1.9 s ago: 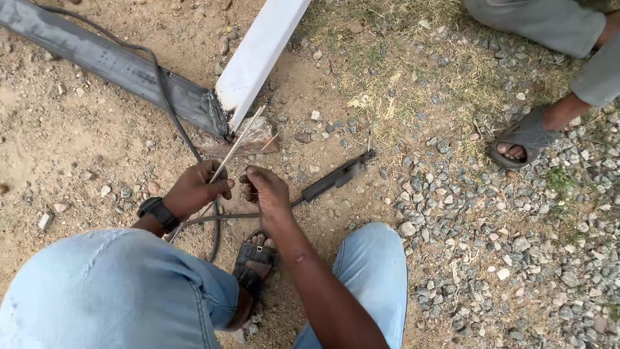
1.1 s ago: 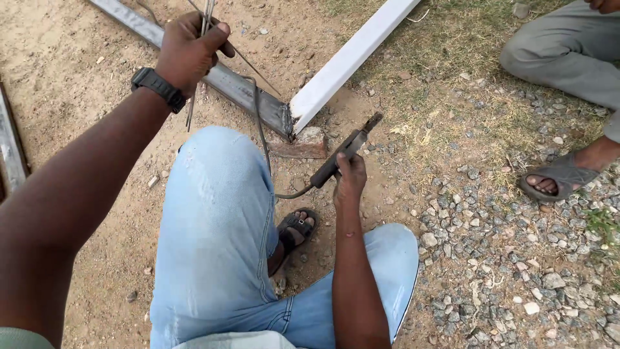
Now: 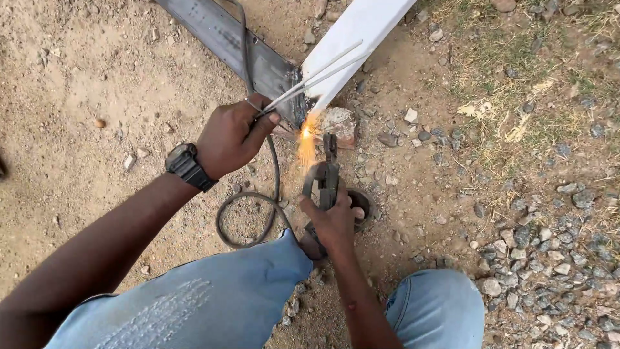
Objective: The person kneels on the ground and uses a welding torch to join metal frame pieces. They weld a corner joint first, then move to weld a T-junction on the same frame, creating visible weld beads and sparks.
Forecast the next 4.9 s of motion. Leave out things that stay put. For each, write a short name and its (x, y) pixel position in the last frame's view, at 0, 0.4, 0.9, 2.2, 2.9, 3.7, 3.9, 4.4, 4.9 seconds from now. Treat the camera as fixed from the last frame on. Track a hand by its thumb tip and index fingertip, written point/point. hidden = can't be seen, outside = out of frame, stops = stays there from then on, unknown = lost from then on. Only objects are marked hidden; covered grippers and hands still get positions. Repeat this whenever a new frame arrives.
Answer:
bunch of thin welding rods: (272, 105) (260, 105) (261, 106) (287, 97) (268, 86) (284, 108) (274, 91) (284, 95) (287, 95)
left hand: (275, 117)/(265, 120) (265, 115)/(258, 117) (268, 113)/(264, 112) (293, 105)/(282, 104) (276, 94)/(269, 97) (287, 114)/(275, 104) (275, 103)/(266, 101) (288, 104)/(281, 93) (291, 104)/(283, 93)
right hand: (301, 200)/(329, 179) (306, 207)/(332, 184) (302, 217)/(347, 186) (294, 212)/(336, 181) (311, 211)/(334, 189) (311, 213)/(338, 185) stops

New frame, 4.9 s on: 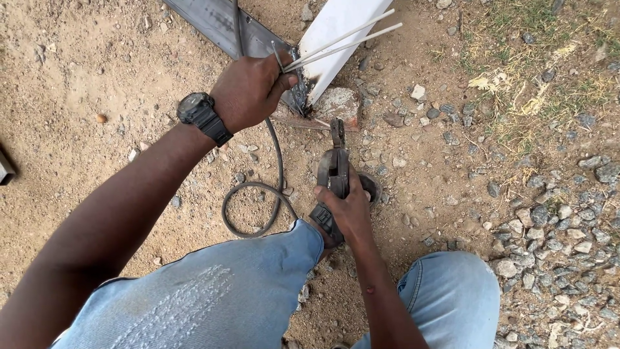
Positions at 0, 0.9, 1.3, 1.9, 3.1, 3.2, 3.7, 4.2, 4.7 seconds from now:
bunch of thin welding rods: (290, 68) (292, 72) (291, 72) (285, 72) (287, 77) (285, 76) (285, 82) stops
left hand: (294, 77)/(286, 66) (296, 84)/(287, 70) (296, 83)/(288, 69) (290, 82)/(282, 69) (290, 88)/(277, 80) (289, 88)/(278, 79) (289, 91)/(278, 83) stops

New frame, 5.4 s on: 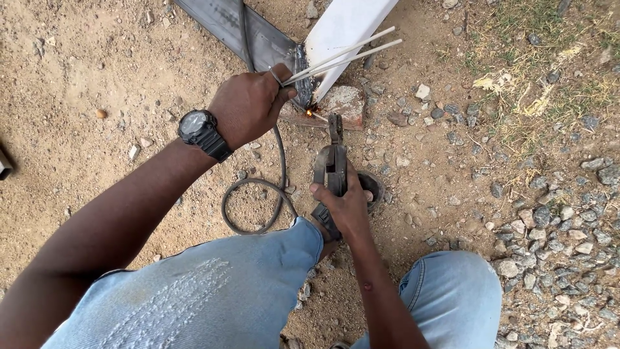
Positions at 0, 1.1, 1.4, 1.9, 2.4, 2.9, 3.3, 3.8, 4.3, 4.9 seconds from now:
bunch of thin welding rods: (291, 80) (296, 89) (292, 86) (294, 85) (295, 88) (293, 88) (295, 85) (301, 94) (286, 87) (273, 78)
left hand: (292, 91)/(281, 83) (294, 99)/(287, 83) (293, 96)/(284, 84) (294, 97)/(284, 86) (296, 100)/(286, 88) (297, 99)/(286, 85) (297, 96)/(286, 83) (290, 96)/(290, 87) (290, 102)/(285, 90) (281, 85)/(272, 81)

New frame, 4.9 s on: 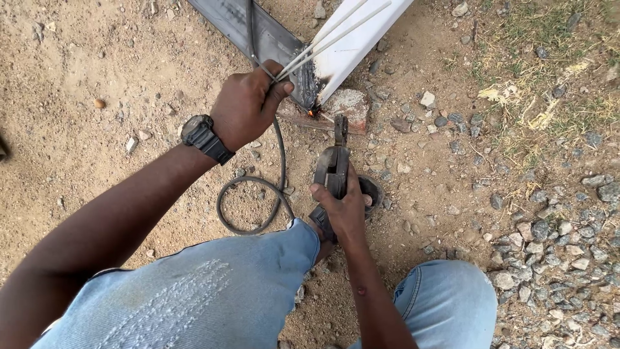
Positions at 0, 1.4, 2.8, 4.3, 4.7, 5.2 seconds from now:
bunch of thin welding rods: (281, 76) (305, 163) (298, 138) (292, 130) (283, 123) (280, 117)
left hand: (289, 83)/(280, 78) (316, 180)/(304, 165) (301, 149)/(293, 140) (295, 137)/(288, 136) (292, 127)/(284, 126) (288, 120)/(280, 123)
right hand: (314, 189)/(339, 160) (315, 187)/(337, 160) (314, 184)/(339, 155) (305, 188)/(325, 157) stops

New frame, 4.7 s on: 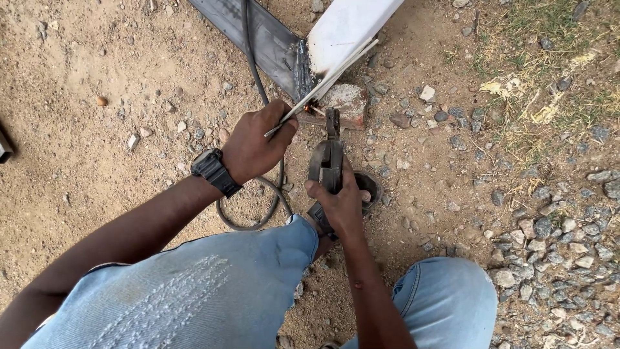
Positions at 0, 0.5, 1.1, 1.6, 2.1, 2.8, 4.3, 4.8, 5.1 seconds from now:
bunch of thin welding rods: (284, 120) (281, 114) (276, 101) (272, 90) (272, 93) (259, 81) stops
left hand: (293, 123)/(285, 123) (289, 117)/(281, 120) (287, 105)/(279, 109) (278, 94)/(274, 102) (279, 99)/(274, 105) (264, 86)/(265, 96) stops

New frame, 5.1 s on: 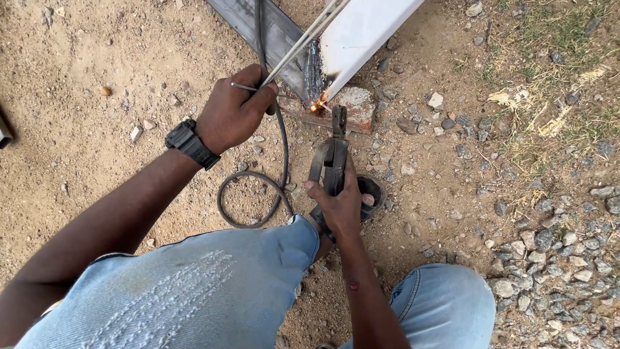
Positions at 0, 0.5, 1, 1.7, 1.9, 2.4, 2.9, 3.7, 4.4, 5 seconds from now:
bunch of thin welding rods: (267, 80) (274, 83) (309, 90) (319, 89) stops
left hand: (273, 85)/(270, 94) (278, 88)/(275, 97) (316, 92)/(306, 93) (332, 91)/(328, 87) (332, 92)/(328, 87) (330, 91)/(323, 88) (327, 86)/(320, 86) (324, 87)/(318, 88) (328, 85)/(321, 85) (326, 88)/(322, 85)

